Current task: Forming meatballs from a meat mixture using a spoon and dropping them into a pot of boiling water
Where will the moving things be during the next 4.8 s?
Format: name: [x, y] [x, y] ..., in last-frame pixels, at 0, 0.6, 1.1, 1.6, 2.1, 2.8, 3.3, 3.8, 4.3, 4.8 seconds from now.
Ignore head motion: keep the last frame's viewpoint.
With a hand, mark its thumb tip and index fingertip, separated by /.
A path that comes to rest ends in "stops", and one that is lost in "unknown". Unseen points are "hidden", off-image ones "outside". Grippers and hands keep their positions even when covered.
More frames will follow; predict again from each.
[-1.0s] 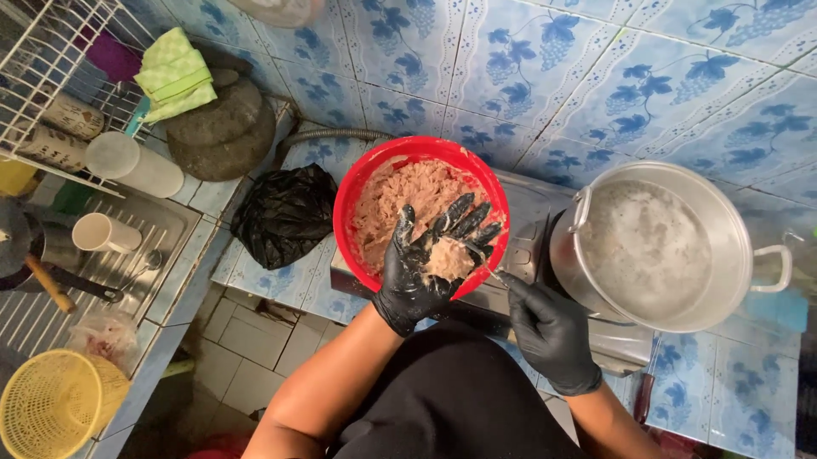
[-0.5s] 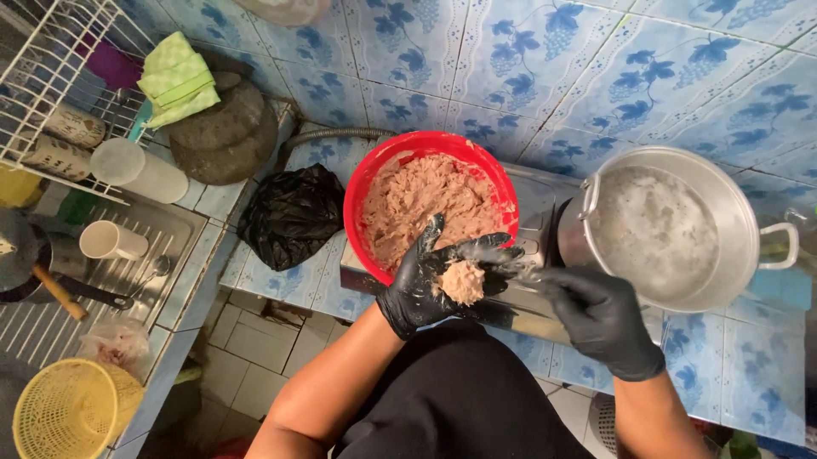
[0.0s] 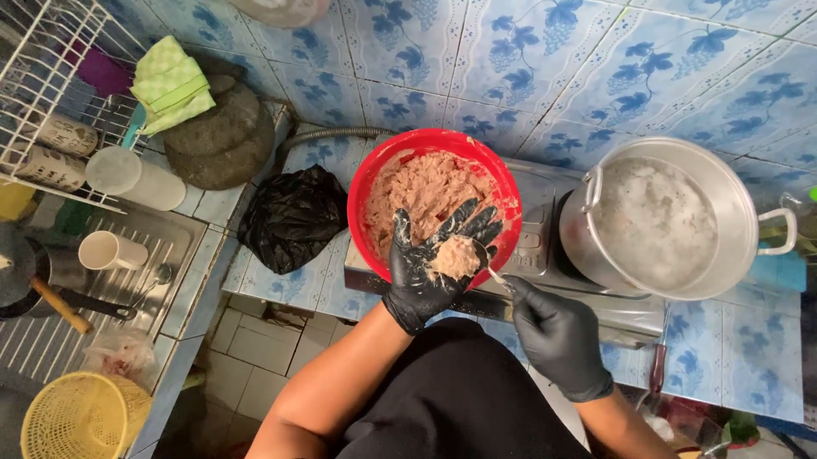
metal spoon: [492, 272] [489, 286] [505, 267] [505, 259] [501, 258] [518, 252] [490, 280] [522, 266] [537, 290] [514, 278]
ball of pink meat mixture: [456, 258] [462, 258] [467, 269] [465, 248] [459, 242] [460, 249] [463, 247] [479, 250] [476, 237] [484, 246]
left hand: [420, 207]/[480, 198] [405, 204]/[460, 182] [460, 212]/[510, 229] [445, 200]/[490, 212] [436, 198]/[478, 211] [416, 196]/[491, 193] [414, 192]/[481, 177] [476, 210]/[509, 234] [465, 199]/[512, 213] [471, 204]/[523, 209]
right hand: [520, 302]/[510, 279] [512, 306]/[503, 286] [533, 288]/[526, 275] [535, 284]/[529, 271] [525, 289]/[523, 270] [546, 296]/[539, 271] [511, 308]/[503, 285] [549, 300]/[545, 280] [561, 315]/[555, 298] [537, 315]/[532, 295]

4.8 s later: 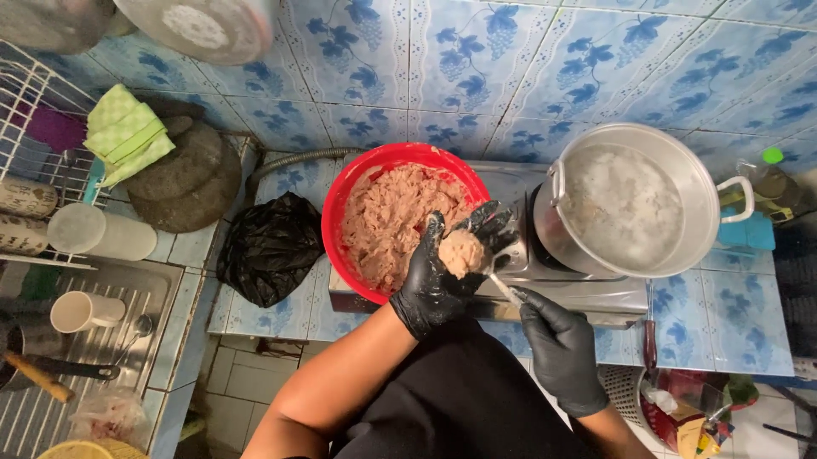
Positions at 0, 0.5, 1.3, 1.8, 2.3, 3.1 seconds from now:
metal spoon: [495, 279] [511, 267] [513, 280] [507, 278] [507, 280] [528, 259]
ball of pink meat mixture: [461, 252] [471, 256] [466, 263] [466, 264] [462, 267] [483, 251]
left hand: [442, 213]/[493, 211] [448, 223]/[489, 231] [446, 224]/[495, 245] [448, 228]/[483, 238] [441, 226]/[485, 236] [448, 214]/[489, 215]
right hand: [522, 313]/[515, 293] [541, 299]/[534, 280] [556, 307]/[543, 295] [547, 307]/[536, 290] [548, 311]/[536, 298] [554, 309]/[544, 272]

